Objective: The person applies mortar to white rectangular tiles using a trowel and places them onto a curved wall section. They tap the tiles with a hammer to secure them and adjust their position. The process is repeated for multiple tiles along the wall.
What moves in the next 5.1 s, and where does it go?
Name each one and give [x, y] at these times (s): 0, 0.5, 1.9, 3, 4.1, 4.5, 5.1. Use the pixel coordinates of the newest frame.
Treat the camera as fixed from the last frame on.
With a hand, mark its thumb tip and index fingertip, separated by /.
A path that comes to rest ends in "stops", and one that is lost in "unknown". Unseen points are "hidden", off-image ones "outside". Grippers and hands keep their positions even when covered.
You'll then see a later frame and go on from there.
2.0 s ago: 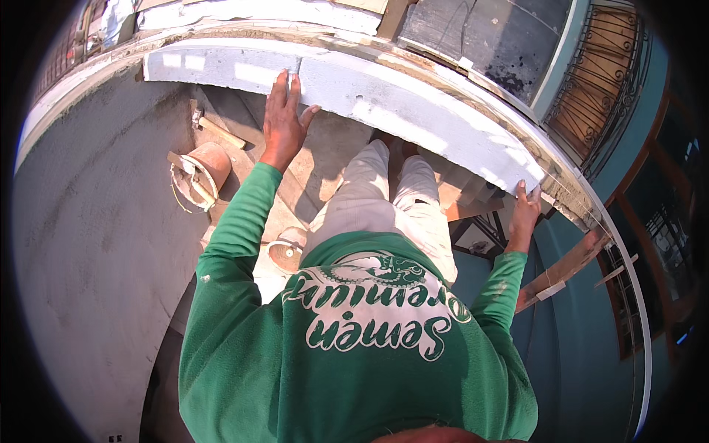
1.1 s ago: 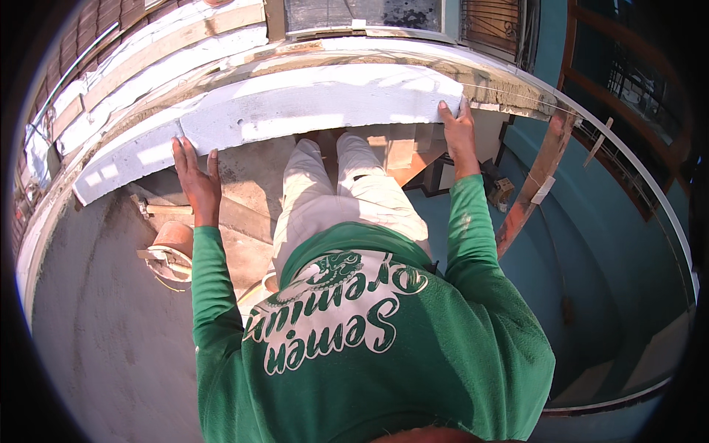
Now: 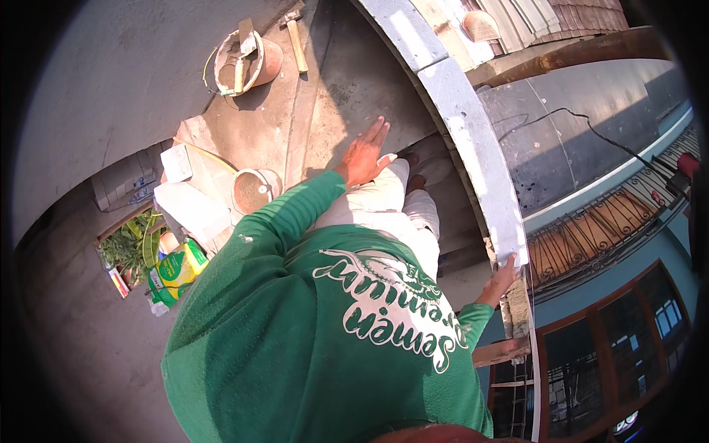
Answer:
wooden-handled hammer: [295, 35] [295, 35] [389, 149] [540, 106] [503, 66] [502, 65] [483, 59]
left hand: [390, 158]/[382, 124] [316, 87]/[299, 90] [360, 221]/[367, 224] [509, 190]/[510, 151] stops
right hand: [516, 254]/[516, 260] [451, 279]/[456, 277] [382, 182]/[391, 166] [517, 157]/[519, 154] [473, 107]/[497, 105] [474, 108]/[497, 105] [464, 102]/[488, 101]

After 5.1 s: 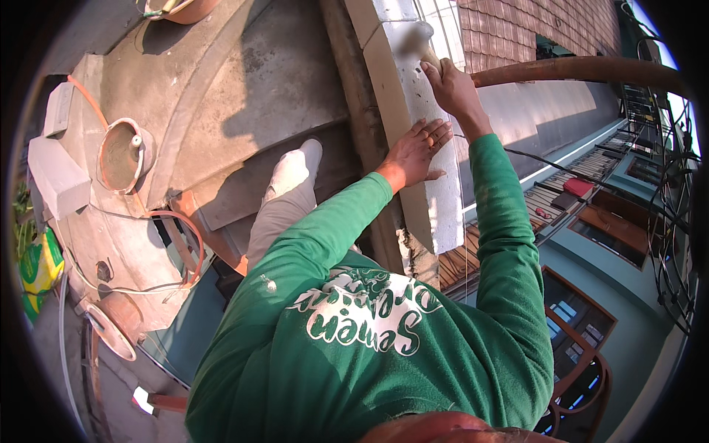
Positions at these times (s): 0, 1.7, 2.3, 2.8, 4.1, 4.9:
wooden-handled hammer: [427, 53] [442, 51] [432, 54] [434, 79] [475, 167] [433, 263]
left hand: [442, 172]/[450, 131] [441, 177]/[448, 133] [442, 172]/[448, 129] [445, 179]/[446, 135] [431, 170]/[435, 127] [424, 173]/[427, 114]
right hand: [425, 63]/[442, 73] [432, 64]/[449, 76] [426, 68]/[444, 78] [428, 94]/[445, 99] [460, 180]/[466, 171] [429, 267]/[424, 262]

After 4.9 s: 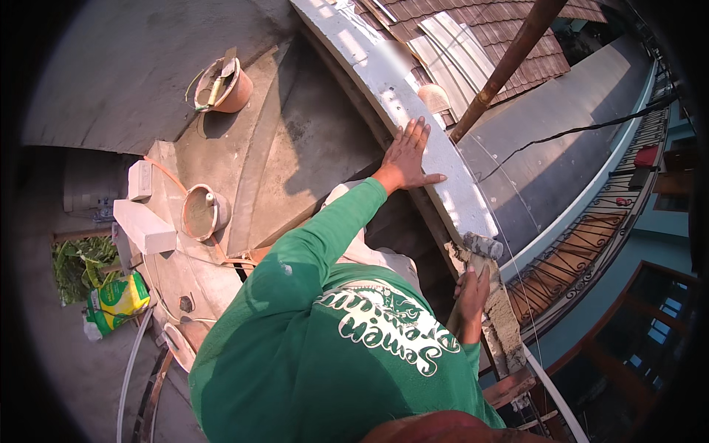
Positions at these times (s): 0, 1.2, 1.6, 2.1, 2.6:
wooden-handled hammer: [476, 261] [438, 242] [429, 246] [414, 247] [356, 186]
right hand: [471, 265]/[469, 263] [436, 267]/[446, 238] [428, 260]/[438, 249] [412, 260]/[420, 244] [359, 208]/[367, 183]

